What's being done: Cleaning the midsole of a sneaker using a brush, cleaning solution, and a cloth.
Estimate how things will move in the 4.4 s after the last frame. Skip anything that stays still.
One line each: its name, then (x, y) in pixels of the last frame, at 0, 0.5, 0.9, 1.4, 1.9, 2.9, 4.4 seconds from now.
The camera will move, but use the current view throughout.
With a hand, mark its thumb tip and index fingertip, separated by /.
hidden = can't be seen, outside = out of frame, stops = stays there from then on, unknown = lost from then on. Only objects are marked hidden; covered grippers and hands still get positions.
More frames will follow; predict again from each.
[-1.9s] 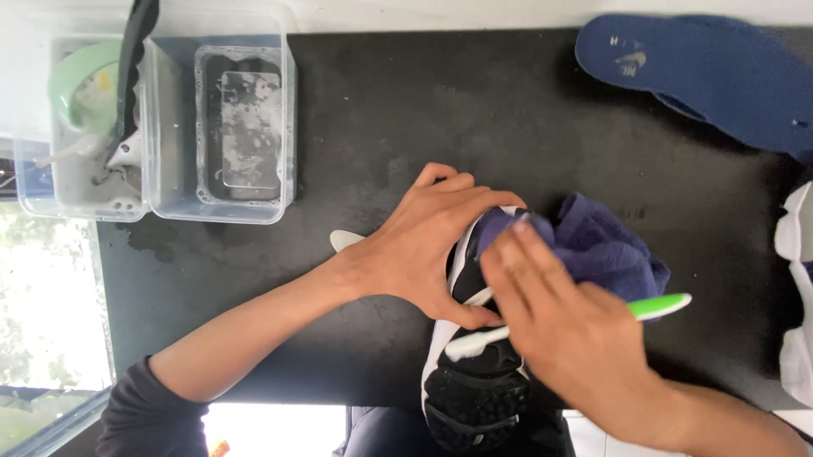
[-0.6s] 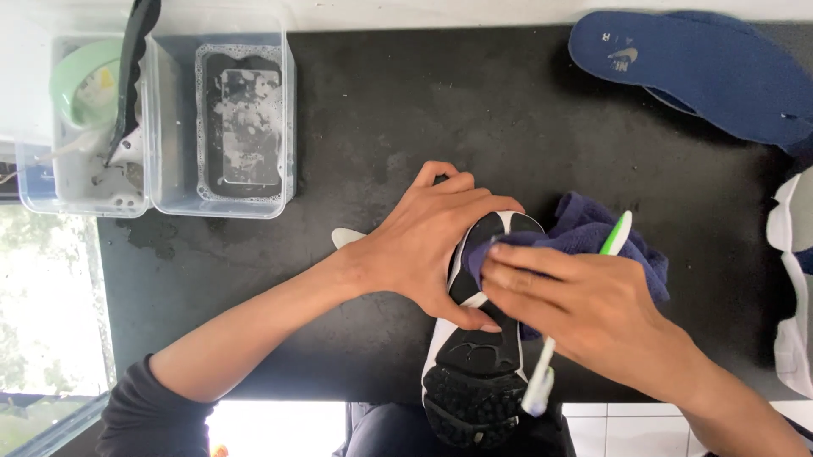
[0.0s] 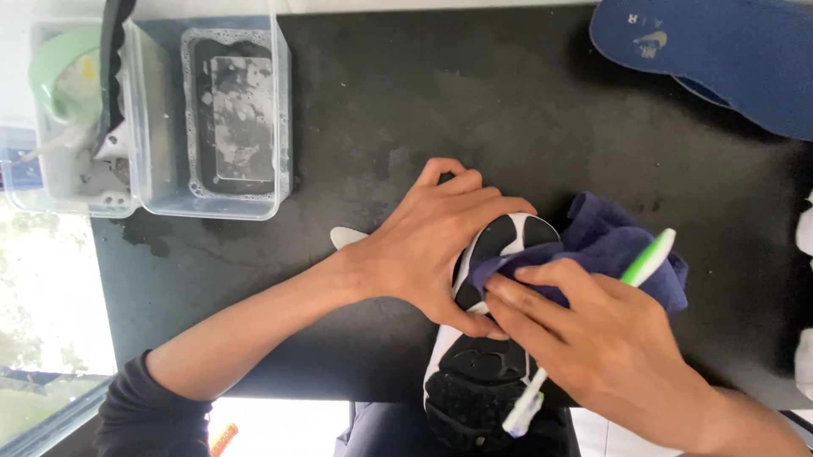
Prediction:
grey and navy sneaker with black and white sole: (489, 330) (485, 328) (488, 330) (489, 329) (490, 328) (486, 329) (453, 282)
green and white toothbrush: (591, 330) (627, 294) (684, 344) (669, 319) (673, 293) (693, 307) (649, 180)
dark purple cloth: (600, 251) (573, 271) (603, 269) (597, 277) (616, 276) (585, 284) (588, 207)
left hand: (503, 334)/(530, 221) (505, 342)/(531, 217) (507, 340)/(537, 218) (509, 340)/(538, 215) (509, 338)/(540, 216) (504, 343)/(535, 223) (534, 334)/(578, 213)
right hand: (538, 288)/(518, 271) (598, 254)/(534, 252) (642, 302)/(579, 307) (643, 302)/(582, 256) (625, 260)/(618, 236) (600, 264)/(587, 247) (586, 215)/(604, 202)

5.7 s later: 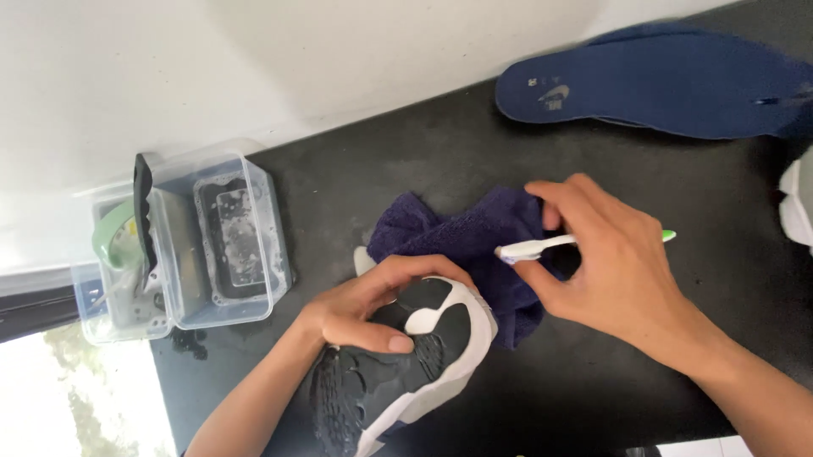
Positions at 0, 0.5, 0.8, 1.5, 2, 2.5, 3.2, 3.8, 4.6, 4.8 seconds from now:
grey and navy sneaker with black and white sole: (400, 366) (393, 365) (393, 365) (408, 387) (425, 370) (434, 369) (438, 369) (439, 376) (427, 373) (427, 364)
green and white toothbrush: (582, 241) (554, 255) (590, 190) (587, 290) (579, 256) (579, 239) (538, 408) (509, 423) (524, 300) (536, 285)
dark purple cloth: (467, 248) (487, 265) (486, 228) stops
left hand: (413, 344)/(475, 295) (434, 214)/(424, 200) (405, 265)/(409, 211) (403, 435)/(473, 302) (458, 390)/(461, 272) (441, 373)/(453, 250) (467, 345)/(449, 252) (467, 355)/(449, 254) (447, 357)/(449, 256) (446, 352)/(446, 254)
right hand: (517, 260)/(522, 197) (532, 252)/(512, 227) (537, 226)/(548, 173) (592, 306)/(559, 234) (568, 281)/(524, 217) (542, 238)/(548, 181) (464, 377)/(467, 367) (439, 398)/(442, 371) (440, 360)/(485, 334) (460, 316)/(508, 317)

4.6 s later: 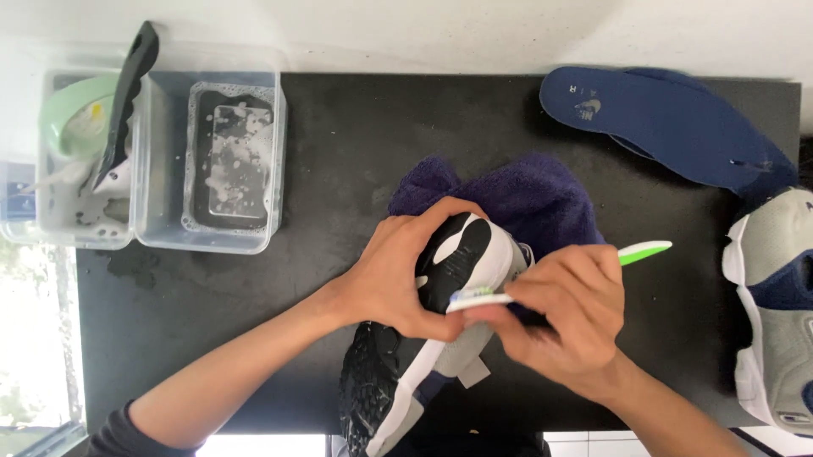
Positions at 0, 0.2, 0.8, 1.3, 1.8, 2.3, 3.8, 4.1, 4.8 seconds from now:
grey and navy sneaker with black and white sole: (426, 336) (428, 325) (431, 319) (438, 320) (436, 322) (433, 323) (424, 332) stops
green and white toothbrush: (559, 275) (567, 266) (570, 258) (564, 268) (561, 269) (568, 264) (557, 285) (550, 290) (558, 282)
right hand: (465, 319)/(509, 303) (486, 283)/(528, 292) (487, 283)/(519, 283) (485, 288)/(522, 288) (498, 284)/(524, 289) (501, 281)/(524, 286) (483, 331)/(503, 311) (479, 320)/(510, 311) (484, 297)/(516, 291)

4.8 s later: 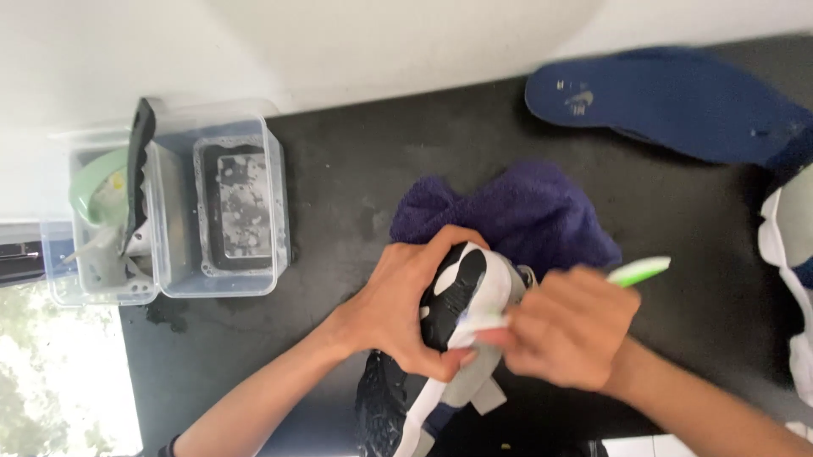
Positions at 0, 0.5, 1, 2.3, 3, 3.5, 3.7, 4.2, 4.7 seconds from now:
green and white toothbrush: (561, 296) (555, 312) (554, 295) (560, 264) (565, 267) (582, 249) (577, 261) (580, 249) (582, 284)
right hand: (485, 319)/(521, 308) (490, 342)/(536, 339) (502, 318)/(518, 307) (532, 261)/(546, 287) (534, 266)/(547, 296) (546, 252)/(563, 287) (550, 251)/(562, 289) (547, 254)/(557, 284) (529, 283)/(547, 313)

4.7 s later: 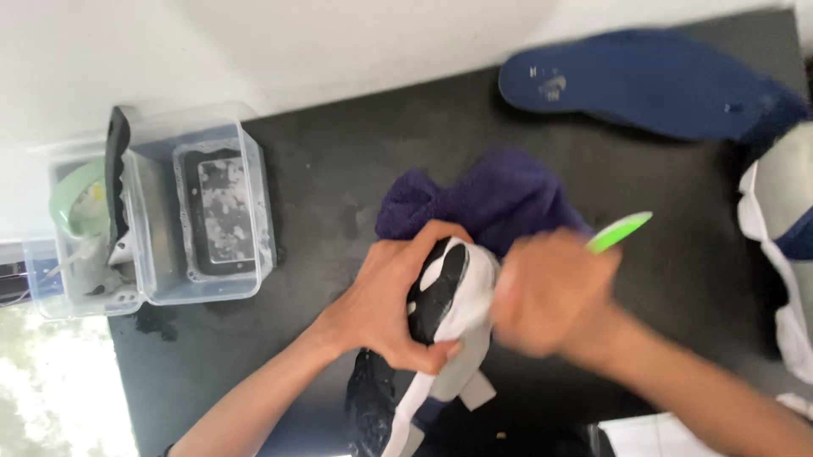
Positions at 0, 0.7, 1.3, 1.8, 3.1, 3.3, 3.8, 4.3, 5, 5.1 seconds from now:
grey and navy sneaker with black and white sole: (424, 349) (416, 358) (417, 354) (426, 337) (427, 376) (428, 369) (424, 365) (431, 364) (435, 373) (436, 364)
green and white toothbrush: (559, 264) (535, 294) (549, 272) (606, 221) (536, 251) (574, 248) (542, 306) (536, 316) (590, 241) (602, 195)
dark purple cloth: (485, 203) (485, 203) (485, 203) (485, 203) (482, 235) (497, 235) (496, 230) (495, 237) (508, 227) (517, 216)
left hand: (450, 345)/(465, 250) (451, 346)/(456, 248) (452, 345)/(459, 246) (429, 322)/(429, 222) (468, 372)/(476, 261) (461, 374)/(483, 267) (459, 354)/(468, 249) (466, 345)/(460, 241) (473, 349)/(466, 243) (470, 349)/(464, 248)
right hand: (506, 267)/(528, 296) (500, 290)/(522, 307) (505, 286)/(522, 287) (519, 241)/(566, 201) (494, 221)/(484, 231) (514, 215)/(505, 217) (485, 303)/(499, 286) (474, 299)/(469, 292) (518, 235)/(524, 226) (569, 184)/(562, 178)

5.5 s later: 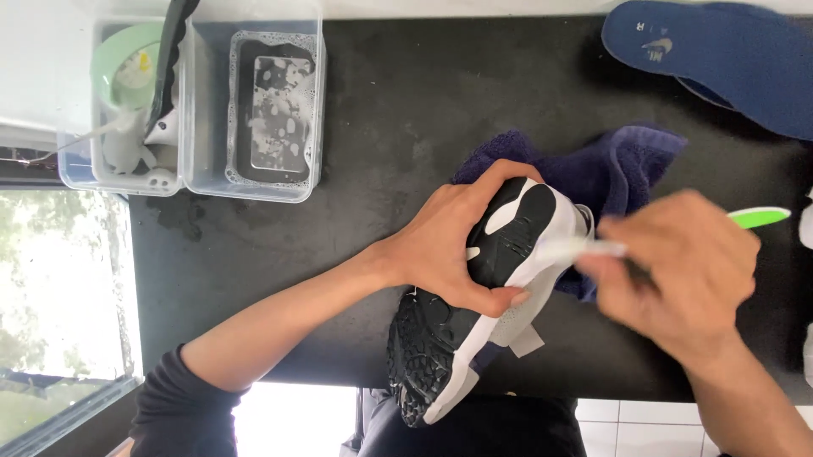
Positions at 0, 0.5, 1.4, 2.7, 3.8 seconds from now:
green and white toothbrush: (661, 236) (652, 235) (645, 217) (637, 243) (644, 236)
right hand: (588, 257)/(605, 229) (556, 283)/(585, 276) (543, 271)/(596, 272) (535, 286)/(593, 280) (545, 279)/(606, 273)

